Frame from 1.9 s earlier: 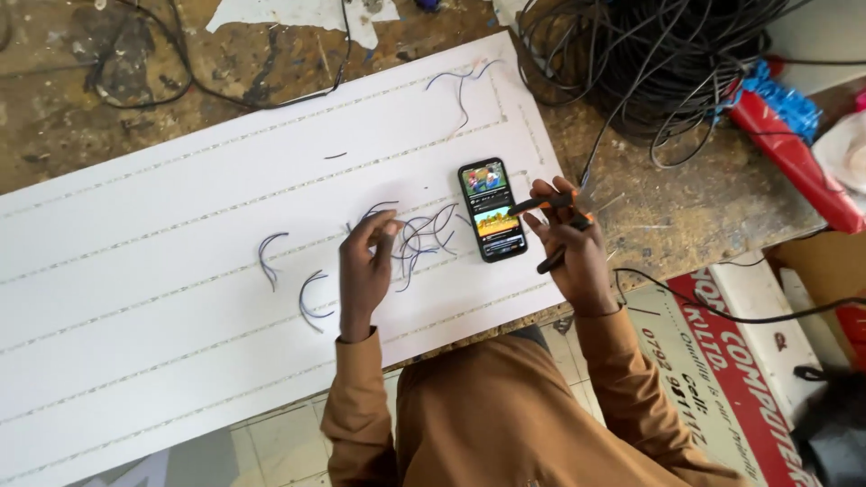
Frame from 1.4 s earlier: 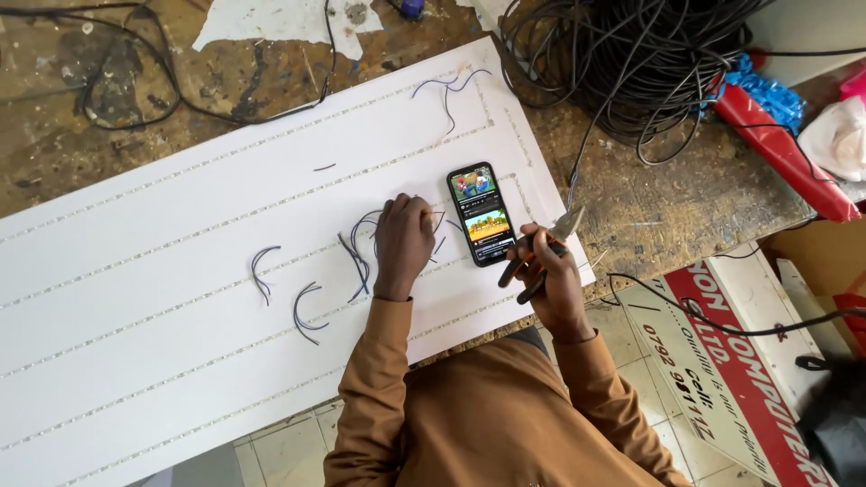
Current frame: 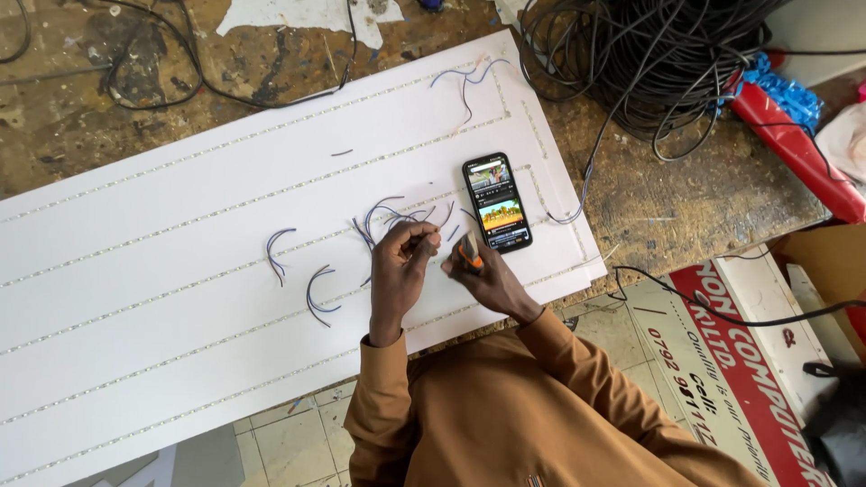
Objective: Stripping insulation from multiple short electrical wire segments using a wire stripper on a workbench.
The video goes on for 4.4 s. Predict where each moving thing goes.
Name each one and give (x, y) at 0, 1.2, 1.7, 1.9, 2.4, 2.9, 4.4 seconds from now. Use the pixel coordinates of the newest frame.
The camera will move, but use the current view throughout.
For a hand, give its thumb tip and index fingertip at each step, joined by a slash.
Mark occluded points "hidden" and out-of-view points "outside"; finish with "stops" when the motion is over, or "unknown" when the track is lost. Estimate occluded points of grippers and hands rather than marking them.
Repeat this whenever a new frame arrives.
orange and black pliers: (472, 254) (461, 243) (461, 250) (458, 250) (460, 250) (455, 252) (522, 194)
short blue and brown wire: (436, 231) hidden hidden hidden hidden hidden (455, 207)
left hand: (435, 233)/(437, 228) (447, 237)/(451, 233) (455, 248)/(453, 253) (454, 248)/(453, 254) (455, 247)/(454, 252) (451, 249)/(451, 254) (451, 208)/(457, 212)
right hand: (445, 274)/(455, 267) (438, 254)/(428, 232) (445, 251)/(439, 242) (444, 249)/(438, 241) (442, 253)/(442, 239) (442, 258)/(438, 244) (510, 212)/(507, 188)

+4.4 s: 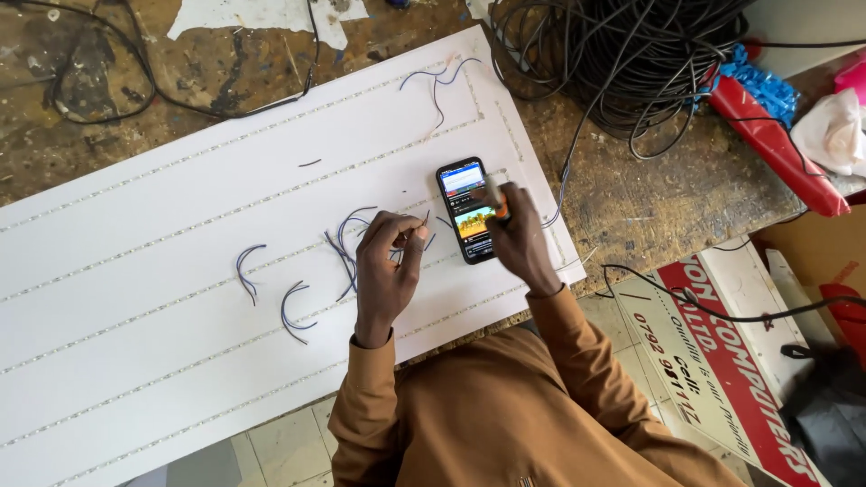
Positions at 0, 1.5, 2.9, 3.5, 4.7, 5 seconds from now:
orange and black pliers: (497, 202) (457, 246) (444, 242) (427, 241) (516, 189) (501, 224)
short blue and brown wire: (424, 225) hidden (415, 245) hidden (333, 199) (358, 188)
left hand: (420, 226)/(426, 230) (450, 253)/(453, 256) (399, 245)/(409, 236) (390, 235)/(413, 236) (356, 213)/(370, 212) (376, 207)/(393, 199)
right hand: (485, 220)/(481, 196) (444, 240)/(432, 233) (424, 251)/(424, 241) (422, 261)/(417, 251) (485, 219)/(487, 159) (481, 224)/(474, 207)

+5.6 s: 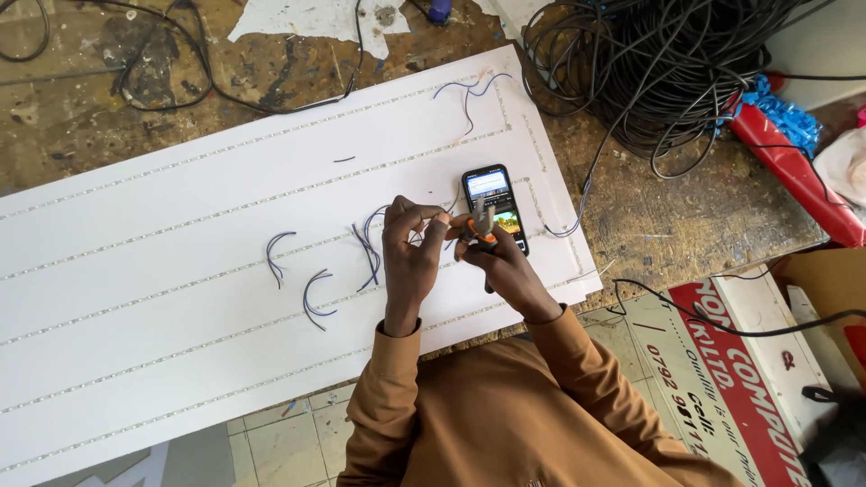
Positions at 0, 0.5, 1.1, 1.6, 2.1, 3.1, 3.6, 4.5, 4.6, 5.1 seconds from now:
orange and black pliers: (483, 227) (469, 231) (480, 230) (514, 216) (430, 231) (558, 180) (537, 181) (541, 182) (541, 182) (563, 153)
short blue and brown wire: (449, 211) (452, 223) hidden hidden hidden (374, 173) (394, 177) (494, 209) (490, 215) (469, 96)
left hand: (443, 217)/(450, 215) (450, 238)/(444, 249) (464, 235)/(458, 235) (506, 210)/(511, 202) (390, 212)/(403, 230) (387, 171)/(400, 180) (406, 177)/(419, 183) (494, 207)/(504, 220) (494, 212)/(498, 228) (463, 102)/(429, 75)
right hand: (459, 248)/(449, 221) (456, 258)/(443, 235) (472, 258)/(460, 239) (489, 235)/(489, 223) (421, 246)/(421, 234) (533, 195)/(539, 158) (539, 201)/(530, 164) (498, 200)/(505, 181) (503, 197)/(511, 182) (549, 140)/(544, 126)

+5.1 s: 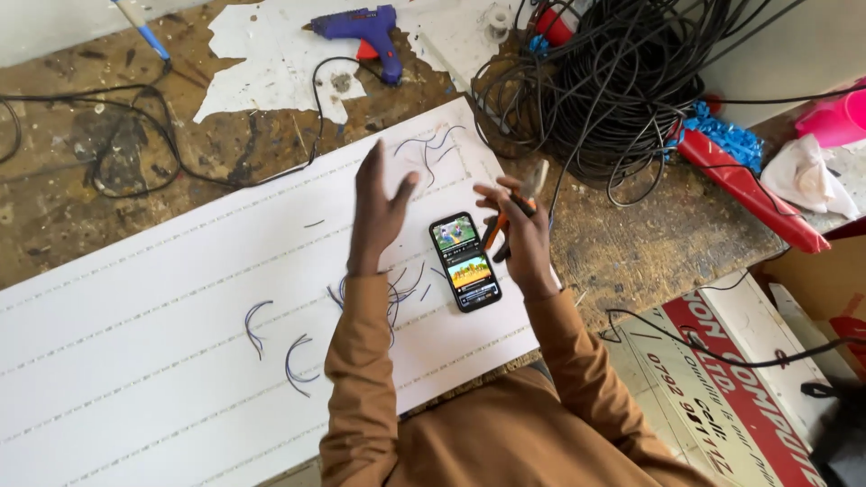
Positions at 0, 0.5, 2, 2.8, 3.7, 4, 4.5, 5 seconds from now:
orange and black pliers: (518, 204) (478, 260) (430, 298) (484, 274) (505, 289) (528, 296) (588, 293) (729, 199)
short blue and brown wire: hidden hidden (377, 295) (444, 283) (488, 283) (517, 288) (547, 309) (673, 221)
left hand: (415, 171)/(382, 145) (390, 275)/(391, 262) (362, 279)/(362, 277) (428, 276)/(434, 270) (494, 296)/(496, 293) (519, 296)/(519, 293) (535, 288)/(539, 290) (676, 208)/(674, 213)
right hand: (502, 194)/(497, 179) (463, 250)/(451, 239) (403, 312)/(407, 307) (450, 279)/(451, 271) (482, 287)/(474, 262) (506, 289)/(502, 266) (567, 284)/(562, 272) (705, 197)/(708, 190)

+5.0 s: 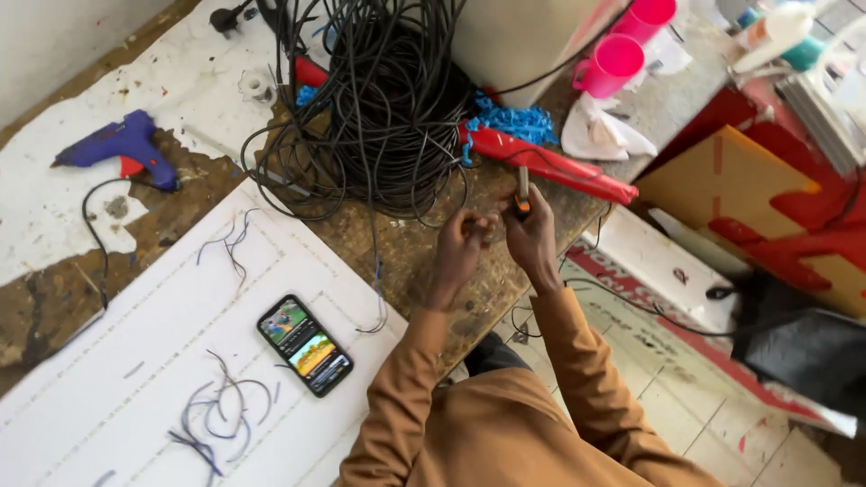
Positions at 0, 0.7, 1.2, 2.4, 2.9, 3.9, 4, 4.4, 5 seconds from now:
orange and black pliers: (522, 198) (457, 160) (496, 198) (478, 205) (473, 254) (425, 257) stops
short blue and brown wire: (487, 230) (437, 175) (448, 174) (437, 197) (407, 250) (349, 291) (355, 288) (394, 267) (405, 263)
black power bank: hidden hidden (490, 161) (469, 199) (425, 263) (333, 321) (344, 317) (397, 282) (403, 274)
left hand: (485, 218)/(487, 221) (433, 186)/(442, 182) (446, 179)/(448, 169) (424, 182)/(428, 185) (375, 233)/(384, 232) (318, 286)/(322, 281) (325, 281)/(332, 278) (364, 260)/(369, 258) (379, 254)/(384, 252)
right hand: (505, 200)/(503, 193) (460, 175)/(464, 167) (496, 208)/(499, 196) (465, 234)/(472, 206) (447, 224)/(451, 243) (412, 283)/(419, 269) (418, 282)/(425, 266) (452, 270)/(461, 253) (443, 259)/(452, 260)

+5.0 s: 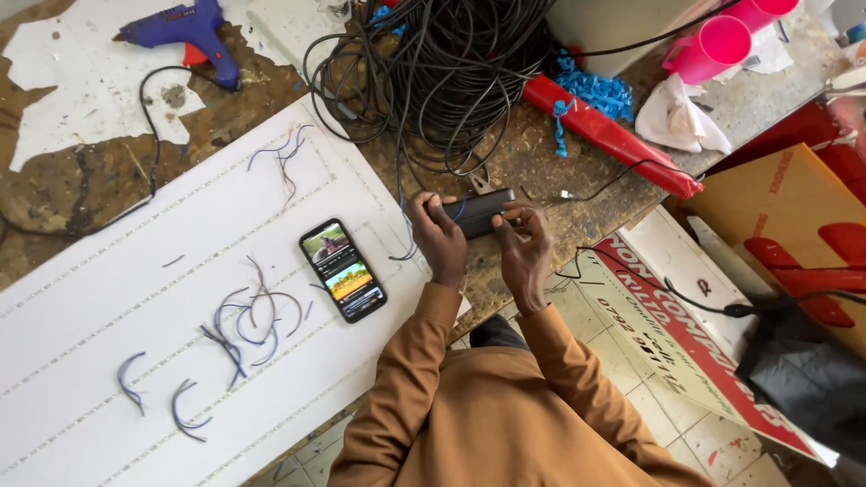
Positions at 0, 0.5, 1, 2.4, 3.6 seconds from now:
short blue and brown wire: (456, 211) (424, 253) (306, 297) (338, 299) (334, 293)
black power bank: (479, 212) (423, 247) (417, 264) stops
black smartphone: (342, 271) (342, 271) (342, 271) (358, 260) (339, 250)
left hand: (432, 198)/(437, 197) (407, 228)/(417, 228) (283, 285)/(286, 284) (333, 284)/(336, 285) (329, 282)/(328, 278)
right hand: (497, 213)/(505, 215) (448, 248)/(447, 243) (393, 295)/(388, 284) (408, 302)/(403, 296) (399, 296)/(398, 291)

